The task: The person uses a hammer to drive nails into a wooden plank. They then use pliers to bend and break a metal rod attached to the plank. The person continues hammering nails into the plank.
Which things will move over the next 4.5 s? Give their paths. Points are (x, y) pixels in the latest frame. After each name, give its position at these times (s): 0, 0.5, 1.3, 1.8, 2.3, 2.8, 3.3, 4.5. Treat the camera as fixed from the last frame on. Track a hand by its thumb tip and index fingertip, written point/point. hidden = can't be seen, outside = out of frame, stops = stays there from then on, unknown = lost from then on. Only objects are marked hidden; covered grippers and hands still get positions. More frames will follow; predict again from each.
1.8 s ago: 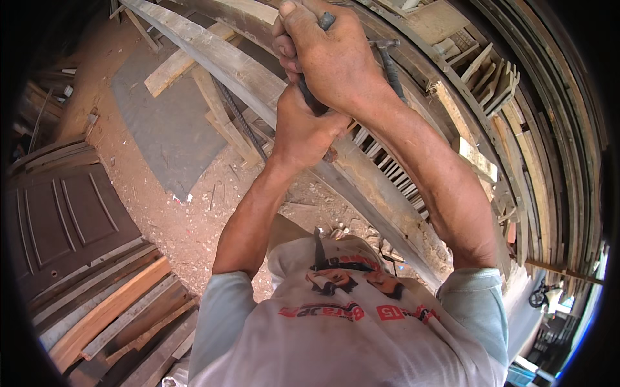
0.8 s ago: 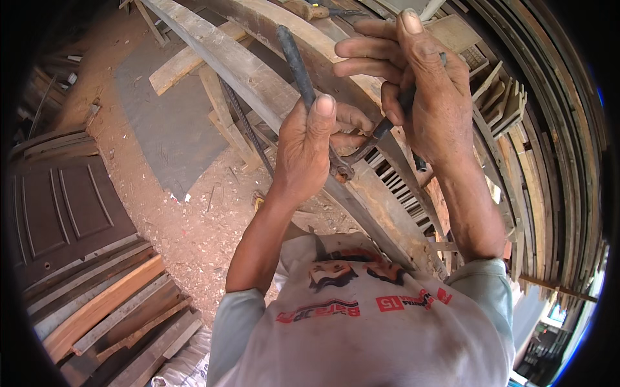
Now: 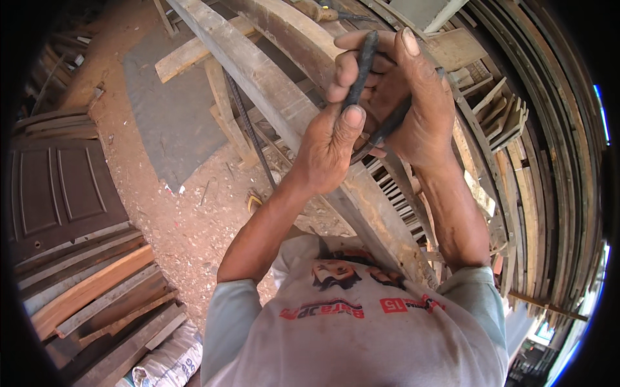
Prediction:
long metal pincers with black handles: (368, 126) (363, 122) (300, 83) (347, 125) (366, 136) (363, 139) (332, 107) (375, 148)
left hand: (359, 107)/(372, 100) (387, 126)/(334, 71) (331, 84)/(287, 72) (329, 84)/(337, 96) (372, 103)/(370, 100) (369, 156)/(326, 73) (366, 103)/(308, 74) (337, 81)/(368, 106)
right hand: (417, 32)/(350, 40) (354, 19)/(333, 51) (257, 23)/(263, 42) outside/(353, 16) (415, 45)/(353, 30) (377, 41)/(347, 82) (285, 12)/(293, 45) (457, 61)/(387, 56)

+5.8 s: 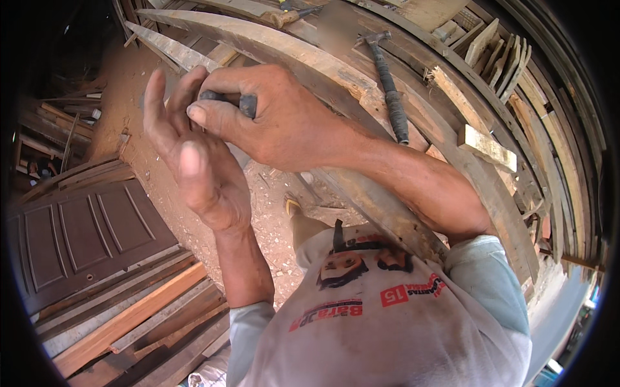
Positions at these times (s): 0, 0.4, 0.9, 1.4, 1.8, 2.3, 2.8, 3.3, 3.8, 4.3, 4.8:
long metal pincers with black handles: (242, 116) (240, 126) (225, 104) (248, 110) (324, 137) (316, 127) (304, 120) (302, 137) (303, 128) (286, 112) (298, 104)
left hand: (211, 136)/(184, 72) (274, 92)/(247, 68) (239, 67)/(247, 61) (276, 70)/(278, 62) (352, 131)/(357, 116) (327, 73)/(330, 74) (239, 22)/(266, 25) (229, 29)/(271, 32) (250, 16)/(294, 22) (226, 27)/(258, 30) (242, 34)/(287, 23)
right hand: (199, 121)/(215, 122) (215, 152)/(214, 130) (214, 127)/(214, 118) (234, 129)/(228, 108) (282, 182)/(271, 140) (286, 120)/(285, 106) (331, 27)/(302, 37) (322, 45)/(297, 57) (295, 57)/(280, 45) (266, 70)/(265, 56) (283, 61)/(278, 56)

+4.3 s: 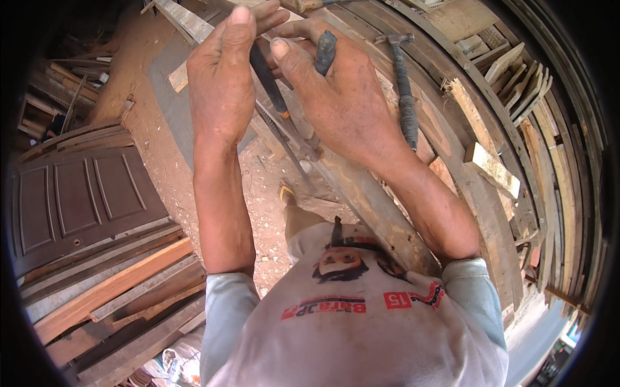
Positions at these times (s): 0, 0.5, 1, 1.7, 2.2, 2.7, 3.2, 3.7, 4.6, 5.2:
long metal pincers with black handles: (298, 102) (313, 95) (302, 86) (300, 91) (274, 117) (284, 107) (284, 92) (274, 88) (326, 117) (324, 110)
left hand: (249, 2)/(283, 11) (265, 11)/(315, 8) (291, 10)/(297, 9) (343, 39)/(305, 32) (280, 32)/(265, 30) (277, 28)/(272, 28) (271, 14)/(272, 17) (228, 7)/(261, 16) (322, 16)/(342, 29) (327, 73)/(315, 54)
right hand: (284, 53)/(286, 38) (305, 48)/(299, 41) (277, 73)/(280, 78) (253, 73)/(252, 65) (231, 70)/(230, 63) (242, 56)/(244, 57) (247, 43)/(249, 54) (238, 43)/(251, 58) (330, 63)/(313, 51) (284, 34)/(279, 40)

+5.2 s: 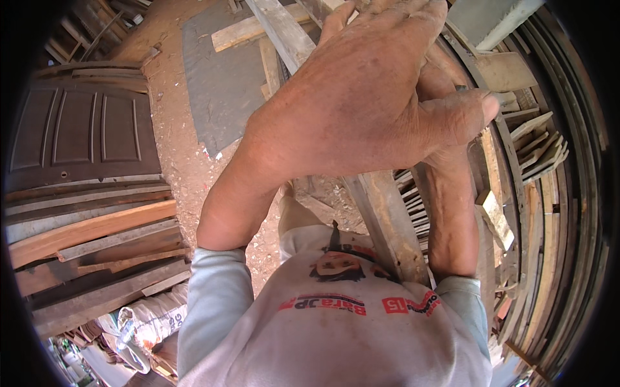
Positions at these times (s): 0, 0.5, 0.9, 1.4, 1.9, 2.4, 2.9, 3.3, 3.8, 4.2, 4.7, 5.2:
long metal pincers with black handles: (402, 121) (421, 145) (437, 167) (389, 119) (372, 109) (363, 103) (365, 98) (344, 96) (360, 81) (370, 75) (370, 71) (368, 91)
left hand: (428, 92)/(415, 69) (472, 152)/(461, 109) (489, 166)/(475, 100) (392, 108)/(388, 83) (367, 93)/(360, 84) (379, 89)/(372, 83) (394, 117)/(374, 80) (375, 103)/(362, 92) (382, 88)/(367, 89) (388, 86)/(374, 92) (389, 84)/(378, 92) (401, 104)/(382, 93)
right hand: (391, 37)/(372, 39) (419, 70)/(398, 71) (469, 143)/(438, 130) (467, 39)/(414, 33) (449, 21)/(405, 25) outside/(340, 13) outside/(340, 25) outside/(305, 14) outside/(327, 10) outside/(344, 9) (343, 0)/(347, 14) outside/(336, 5)

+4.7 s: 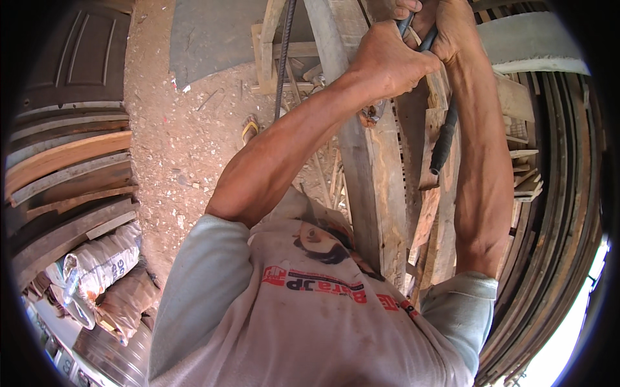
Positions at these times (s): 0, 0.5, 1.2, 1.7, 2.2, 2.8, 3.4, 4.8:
long metal pincers with black handles: (415, 44) (418, 62) (429, 92) (426, 92) (418, 120) (438, 78) (409, 92) (415, 111)
left hand: (428, 64)/(414, 67) (440, 89)/(423, 70) (440, 126)/(433, 87) (435, 158)/(437, 115) (437, 193)/(438, 167) (480, 91)/(465, 91) (437, 57)/(454, 64) (442, 119)/(442, 108)
right hand: outside outside (514, 18)/(474, 20) (501, 9)/(466, 15) (557, 120)/(489, 101) unknown

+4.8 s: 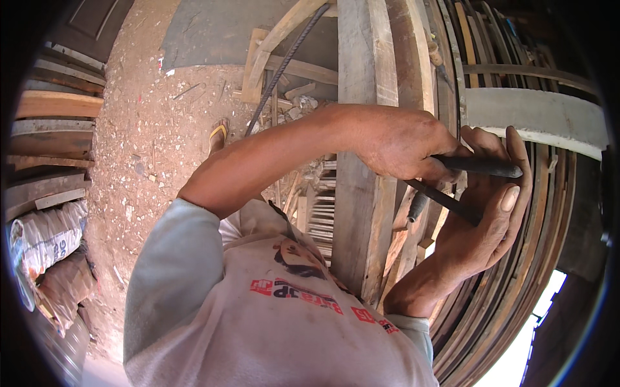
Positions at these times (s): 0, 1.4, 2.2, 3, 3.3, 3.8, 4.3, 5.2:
long metal pincers with black handles: (431, 176) (434, 211) (440, 221) (434, 174) (439, 172) (447, 189) (449, 194) (441, 163)
left hand: (444, 184)/(441, 172) (428, 226)/(440, 199) (430, 230)/(445, 199) (448, 177)/(448, 169) (452, 180)/(441, 172) (429, 213)/(453, 175) (445, 213)/(462, 169) (464, 154)/(465, 153)
right hand: (526, 194)/(512, 132) (507, 222)/(475, 204) (504, 281)/(488, 222) (553, 222)/(524, 145) (553, 211)/(516, 130) (535, 179)/(505, 165) (528, 185)/(495, 177) (552, 199)/(522, 150)

